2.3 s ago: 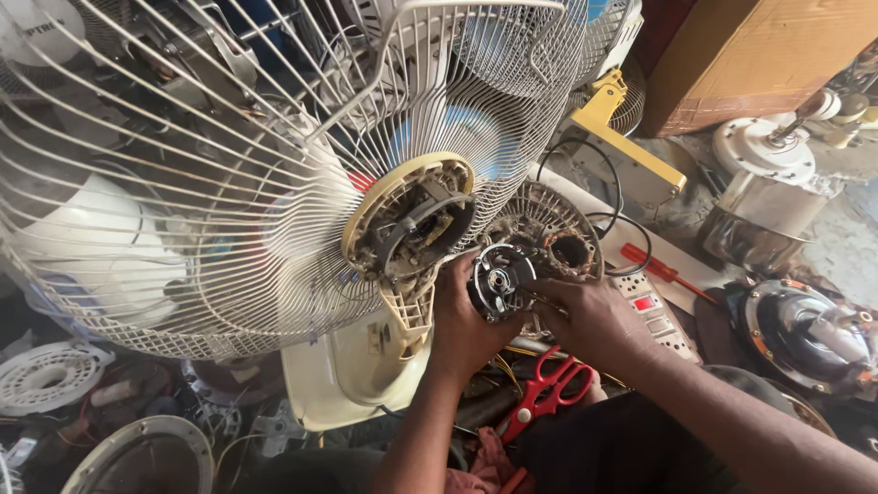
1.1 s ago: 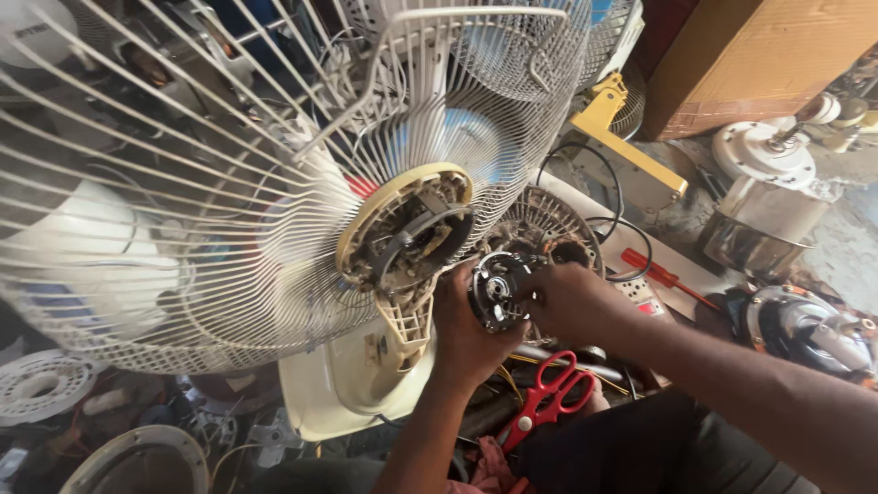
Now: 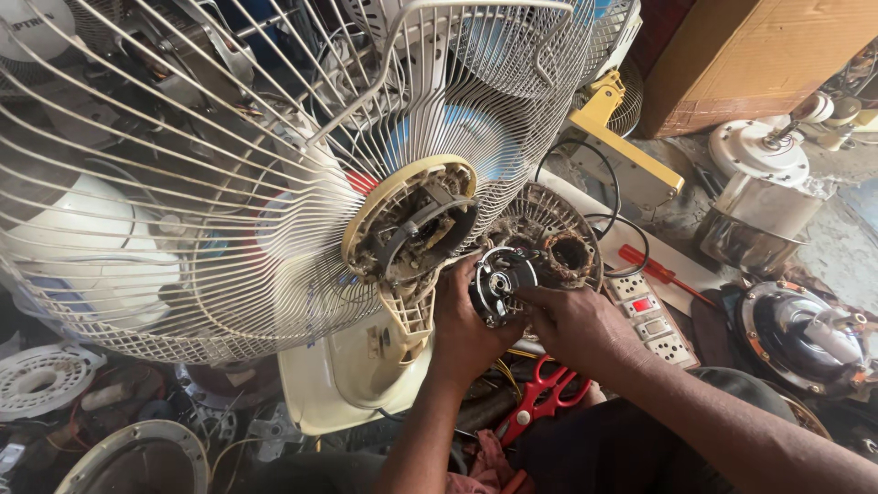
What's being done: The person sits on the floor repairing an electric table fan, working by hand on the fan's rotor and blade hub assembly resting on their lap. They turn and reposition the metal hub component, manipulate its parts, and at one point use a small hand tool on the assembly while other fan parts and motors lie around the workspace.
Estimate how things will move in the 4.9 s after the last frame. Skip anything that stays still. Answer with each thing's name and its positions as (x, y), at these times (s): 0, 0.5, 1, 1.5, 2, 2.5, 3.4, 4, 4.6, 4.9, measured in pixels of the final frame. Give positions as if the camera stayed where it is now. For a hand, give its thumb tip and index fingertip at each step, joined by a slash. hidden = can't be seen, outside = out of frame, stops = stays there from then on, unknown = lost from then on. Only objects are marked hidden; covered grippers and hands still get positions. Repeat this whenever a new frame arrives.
small yellow screwdriver: hidden hidden (555, 305) (549, 316) (547, 316) (544, 315) stops
right hand: (534, 314)/(520, 294) (532, 301)/(524, 290) (555, 312)/(553, 303) (544, 324)/(531, 300) (542, 318)/(529, 297) (543, 312)/(529, 300) (546, 328)/(534, 308) (542, 327)/(536, 313) (550, 322)/(541, 304) (540, 326)/(531, 310)

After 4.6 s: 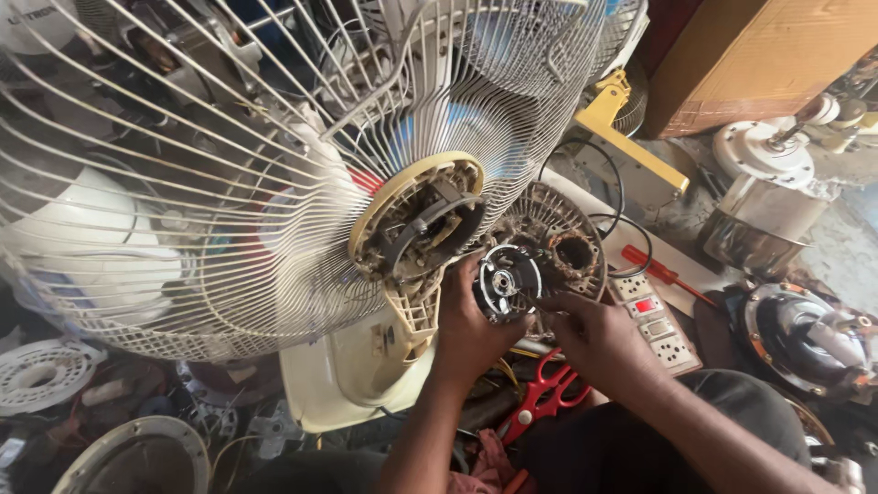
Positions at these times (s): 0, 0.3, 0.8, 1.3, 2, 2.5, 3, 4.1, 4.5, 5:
round metal motor end cover: (506, 283) (505, 284) (506, 285) (506, 285) (508, 287) (509, 288) (510, 289) (506, 293) (506, 295) (492, 299)
left hand: (531, 317)/(482, 252) (530, 319)/(479, 252) (533, 320)/(482, 253) (537, 325)/(480, 255) (537, 324)/(483, 254) (538, 325)/(485, 256) (537, 326)/(483, 256) (526, 327)/(481, 263) (527, 329)/(480, 266) (512, 338)/(466, 271)
right hand: (552, 322)/(543, 303) (542, 325)/(533, 310) (547, 320)/(543, 302) (538, 326)/(530, 304) (540, 322)/(535, 303) (548, 325)/(541, 306) (543, 325)/(536, 305) (540, 305)/(528, 294) (543, 319)/(530, 315) (527, 307)/(513, 304)

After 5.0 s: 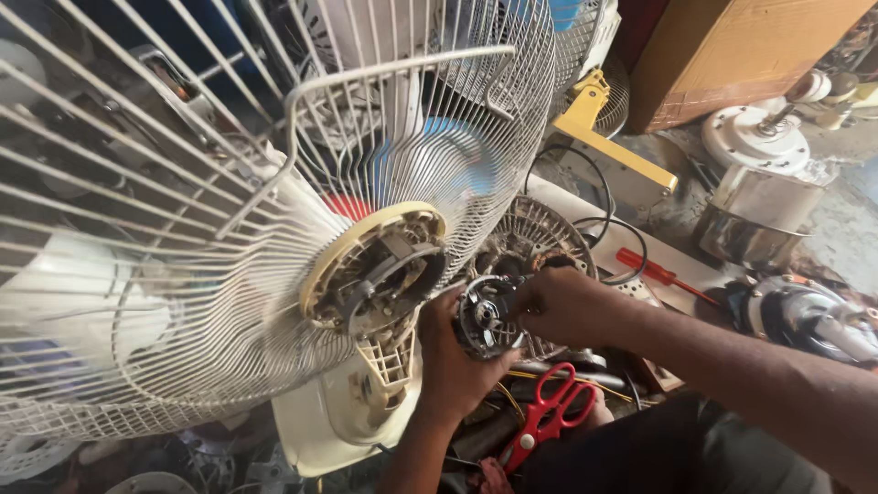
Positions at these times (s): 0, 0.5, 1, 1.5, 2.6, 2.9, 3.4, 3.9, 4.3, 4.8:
small yellow screwdriver: hidden (539, 317) (523, 335) hidden (520, 323) (520, 335) (518, 330) hidden hidden hidden
left hand: (511, 353)/(458, 289) (508, 346)/(450, 284) (502, 349)/(449, 286) (507, 350)/(450, 286) (500, 340)/(446, 276) (504, 338)/(444, 275) (504, 340)/(452, 278) stops
right hand: (523, 321)/(509, 318) (529, 326)/(522, 315) (523, 346)/(514, 328) (529, 353)/(525, 344) (519, 332)/(510, 315) (513, 342)/(505, 321) (513, 335)/(500, 320) (522, 330)/(521, 323) (517, 335)/(510, 318) (503, 316)/(495, 308)

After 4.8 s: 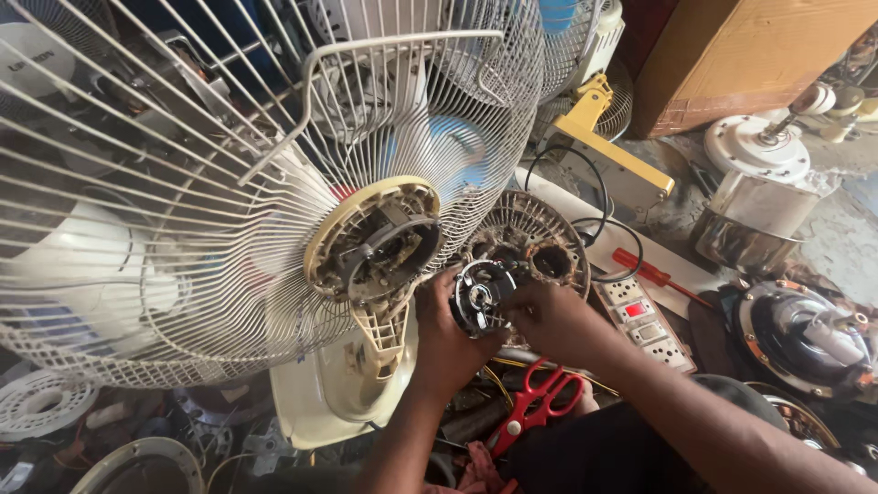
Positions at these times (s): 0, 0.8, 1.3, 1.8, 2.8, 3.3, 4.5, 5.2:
right hand: (500, 310)/(493, 302) (511, 334)/(508, 322) (518, 344)/(503, 314) (518, 328)/(503, 306) (507, 324)/(499, 308) (521, 330)/(510, 306) (519, 328)/(506, 305) (515, 327)/(500, 307)

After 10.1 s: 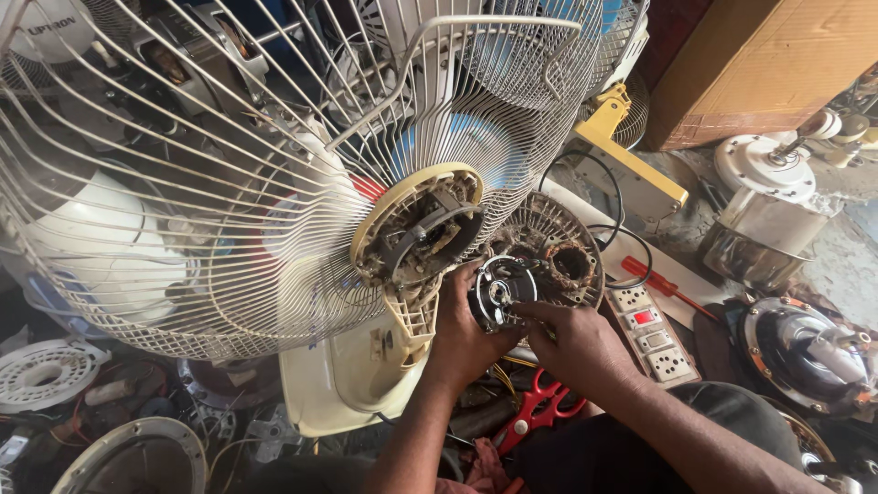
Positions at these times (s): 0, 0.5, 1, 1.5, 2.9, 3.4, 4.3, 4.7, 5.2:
round metal motor end cover: (503, 294) (502, 290) (498, 285) (499, 288) (464, 283) (459, 284) (486, 284) (484, 285) (479, 289)
small yellow screwdriver: (538, 324) (536, 320) (534, 316) hidden (557, 308) (537, 288) (521, 290) (522, 295) (544, 267)
left hand: (523, 329)/(479, 261) (527, 325)/(484, 261) (524, 320)/(477, 255) (520, 319)/(478, 259) (474, 292)/(443, 258) (468, 296)/(439, 257) (494, 300)/(468, 261) (493, 301)/(464, 259) (492, 313)/(454, 259)
right hand: (531, 331)/(518, 312) (528, 316)/(520, 304) (525, 320)/(512, 296) (523, 312)/(509, 298) (559, 321)/(550, 333) (541, 298)/(540, 275) (514, 303)/(513, 272) (517, 305)/(526, 287) (560, 276)/(566, 265)

